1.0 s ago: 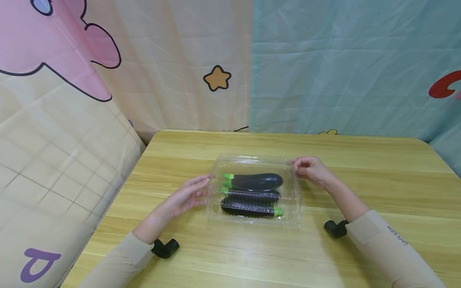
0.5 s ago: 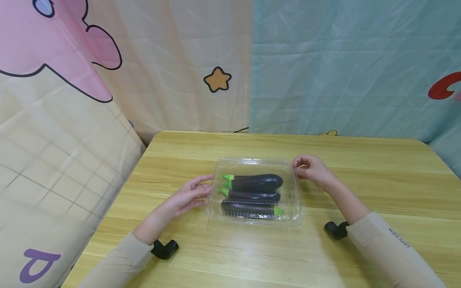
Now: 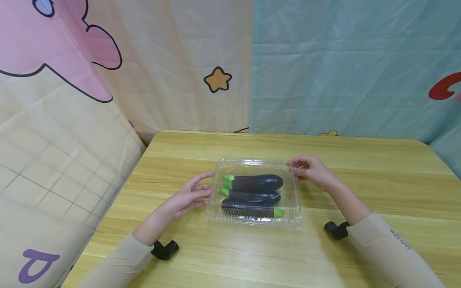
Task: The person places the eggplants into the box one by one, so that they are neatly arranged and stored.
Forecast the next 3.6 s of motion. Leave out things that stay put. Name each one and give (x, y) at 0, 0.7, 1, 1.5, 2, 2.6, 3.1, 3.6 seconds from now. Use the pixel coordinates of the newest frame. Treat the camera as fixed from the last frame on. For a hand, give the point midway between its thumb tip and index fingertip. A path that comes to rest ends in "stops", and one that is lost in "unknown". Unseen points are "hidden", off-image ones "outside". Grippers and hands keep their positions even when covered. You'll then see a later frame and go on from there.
left hand: (209, 184) (209, 186) (209, 187) (209, 187) (208, 188) (209, 196) stops
right hand: (290, 168) (295, 168) (296, 178) (298, 194) (296, 198) stops

